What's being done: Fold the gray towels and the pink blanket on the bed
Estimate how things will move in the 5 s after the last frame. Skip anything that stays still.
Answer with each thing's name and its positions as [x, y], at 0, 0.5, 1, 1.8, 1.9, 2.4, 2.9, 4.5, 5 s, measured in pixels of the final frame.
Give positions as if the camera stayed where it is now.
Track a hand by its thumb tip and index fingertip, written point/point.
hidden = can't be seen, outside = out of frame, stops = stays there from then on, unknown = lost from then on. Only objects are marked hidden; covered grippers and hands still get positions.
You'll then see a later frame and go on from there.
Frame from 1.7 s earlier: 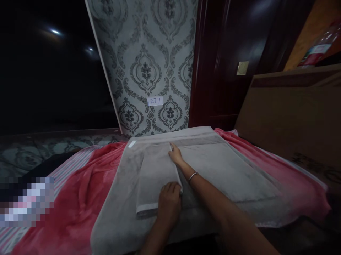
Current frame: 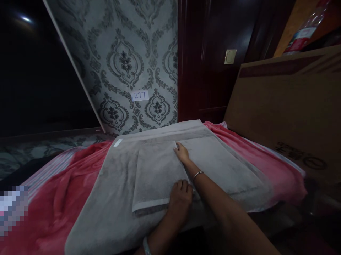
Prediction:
small gray towel: [191, 169] [190, 168] [187, 170] [187, 170] [187, 170] [187, 170] [187, 170] [188, 164] [167, 179]
left hand: [188, 191]/[190, 189] [176, 181]/[182, 177] [158, 166]/[156, 156] [156, 152]/[152, 147] [156, 152]/[153, 146] [156, 153]/[153, 147] [160, 163]/[161, 154] unknown
right hand: [175, 149]/[175, 142] [173, 148]/[174, 141] [164, 156]/[166, 148] [162, 153]/[166, 146] [159, 151]/[162, 145] [169, 152]/[172, 146] [158, 179]/[161, 165] [186, 188]/[171, 171] [149, 219]/[145, 199]

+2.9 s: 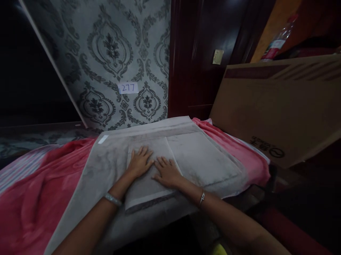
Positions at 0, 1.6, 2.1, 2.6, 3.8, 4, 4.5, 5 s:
small gray towel: [178, 164] [179, 159] [159, 175] [158, 169] [141, 180] [144, 177] [145, 173] [143, 176]
right hand: [150, 175]/[153, 161] [178, 182]/[163, 167] [142, 217]/[137, 197] [201, 161]/[201, 153] [143, 169]/[138, 165] [164, 158]/[161, 154] [169, 162]/[166, 158] [163, 165]/[162, 154]

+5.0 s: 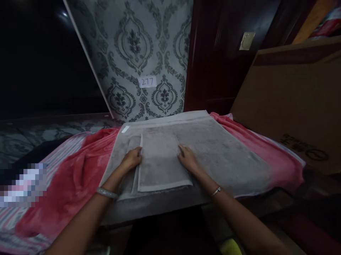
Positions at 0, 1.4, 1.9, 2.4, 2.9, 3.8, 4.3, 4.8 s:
small gray towel: [159, 161] [157, 162] [157, 162] [157, 162] [157, 162] [158, 156] [158, 123] [158, 167]
left hand: [143, 155]/[143, 147] [152, 139]/[147, 135] [159, 166]/[159, 154] [159, 168]/[160, 156] [153, 197]/[158, 181] [152, 169]/[157, 167] [125, 80]/[124, 87] [134, 150]/[130, 158]
right hand: [177, 154]/[176, 145] [155, 195]/[150, 178] [164, 159]/[161, 149] [168, 171]/[164, 161] [189, 190]/[179, 175] [189, 177]/[189, 159] [187, 157]/[180, 152] [184, 150]/[181, 154]

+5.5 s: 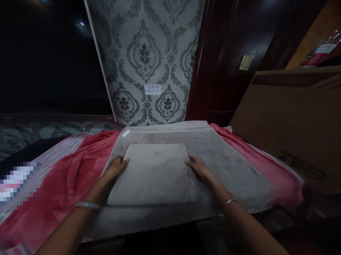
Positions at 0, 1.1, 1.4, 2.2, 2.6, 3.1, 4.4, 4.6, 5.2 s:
left hand: [128, 158]/[126, 158] [137, 154]/[135, 148] [140, 160]/[136, 152] [125, 182]/[128, 169] [156, 192]/[157, 174] [145, 194]/[140, 177] [135, 158]/[133, 151] [133, 163]/[129, 155] [127, 162]/[124, 159]
right hand: [185, 160]/[184, 155] [163, 156]/[166, 148] [163, 161]/[165, 151] [164, 181]/[164, 168] [173, 187]/[172, 172] [179, 187]/[175, 175] [167, 154]/[166, 147] [166, 154]/[166, 147] [183, 153]/[185, 147]

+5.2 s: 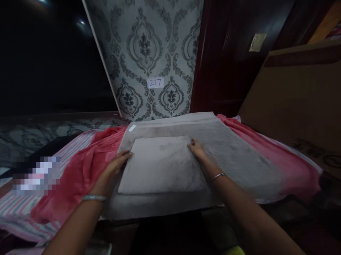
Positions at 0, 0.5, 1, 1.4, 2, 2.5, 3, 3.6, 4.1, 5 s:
small gray towel: [161, 164] [162, 163] [174, 159] [172, 160] [172, 160] [172, 162] [172, 162] [171, 162] [170, 161] [170, 110]
left hand: [134, 154]/[131, 152] [140, 150]/[136, 150] [163, 152]/[161, 142] [177, 168]/[175, 155] [151, 148]/[149, 140] [175, 145]/[174, 139] [153, 138]/[151, 135] [152, 139]/[148, 144] [153, 140]/[150, 144] [179, 82]/[173, 81]

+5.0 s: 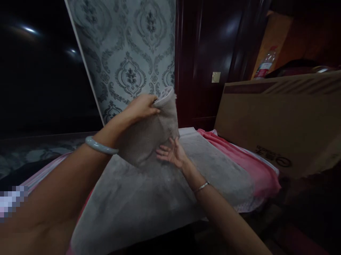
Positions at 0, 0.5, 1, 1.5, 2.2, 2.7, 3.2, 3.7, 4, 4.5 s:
small gray towel: [152, 131] [156, 188] [154, 187] stops
left hand: [158, 109]/[155, 108] [161, 214]/[172, 208] [156, 229]/[165, 214] [147, 211]/[148, 204] [146, 219]/[150, 204] [145, 225]/[150, 208] [146, 225]/[150, 203] [126, 226]/[129, 213] [125, 218]/[121, 202] [129, 222]/[124, 204]
right hand: [176, 136]/[168, 139] [181, 165]/[174, 168] [179, 170]/[177, 162] [154, 180]/[156, 168] [142, 173]/[141, 163] [139, 163]/[140, 158] [148, 168]/[146, 161] [195, 207]/[193, 189] [187, 197]/[189, 180] [185, 199]/[182, 188]

